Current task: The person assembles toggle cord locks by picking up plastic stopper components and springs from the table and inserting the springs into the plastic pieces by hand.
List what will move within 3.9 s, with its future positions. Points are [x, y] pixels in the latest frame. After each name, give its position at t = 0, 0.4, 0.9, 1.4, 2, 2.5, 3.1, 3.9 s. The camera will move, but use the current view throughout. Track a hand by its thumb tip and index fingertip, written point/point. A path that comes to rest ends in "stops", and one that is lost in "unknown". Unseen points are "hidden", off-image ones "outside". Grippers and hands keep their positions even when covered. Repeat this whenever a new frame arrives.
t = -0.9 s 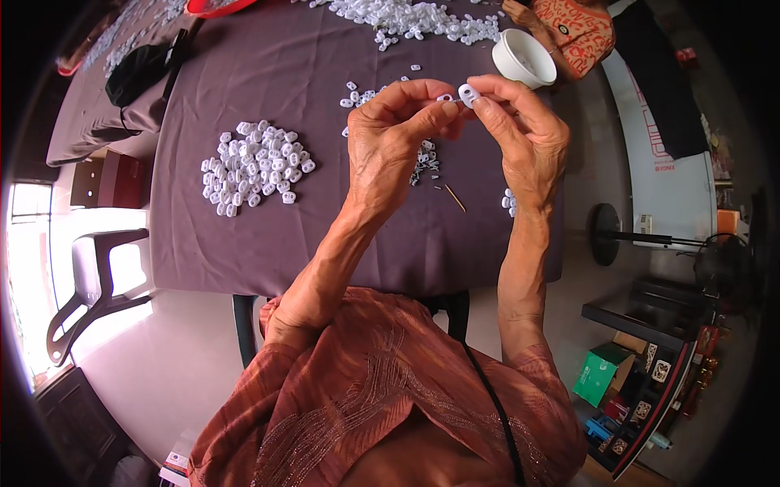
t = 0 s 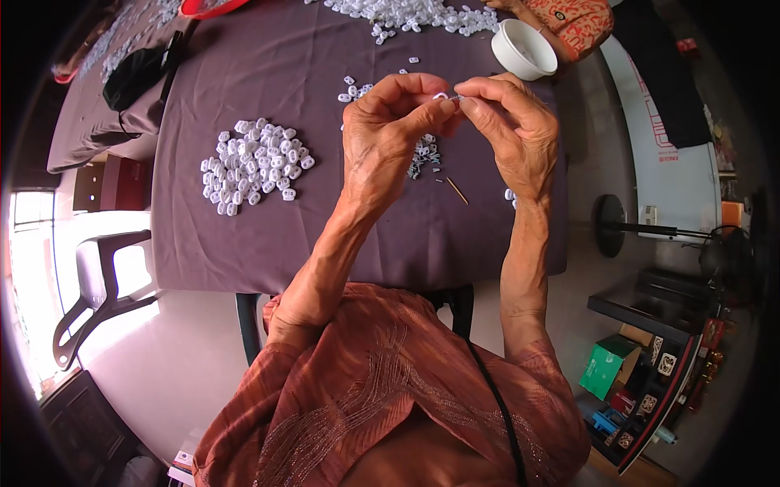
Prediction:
small white plastic cord lock plunger: [440, 96] [446, 99] [453, 105] [442, 95] [434, 90] [437, 92] stops
white oval cord lock housing: hidden hidden hidden [480, 92] [464, 93] [472, 83] [463, 82] [459, 88]
left hand: [447, 103]/[442, 90] [451, 105]/[448, 102] [456, 111]/[452, 110] [444, 100]/[444, 97] [429, 91]/[437, 93] [435, 95]/[441, 97] [442, 96]/[445, 101] [443, 101]/[445, 101]
right hand: [468, 101]/[464, 88] [469, 102]/[466, 94] [470, 106]/[472, 100] [482, 95]/[475, 80] [476, 96]/[462, 79] [481, 85]/[473, 65] [474, 87]/[466, 66] [471, 90]/[463, 71]

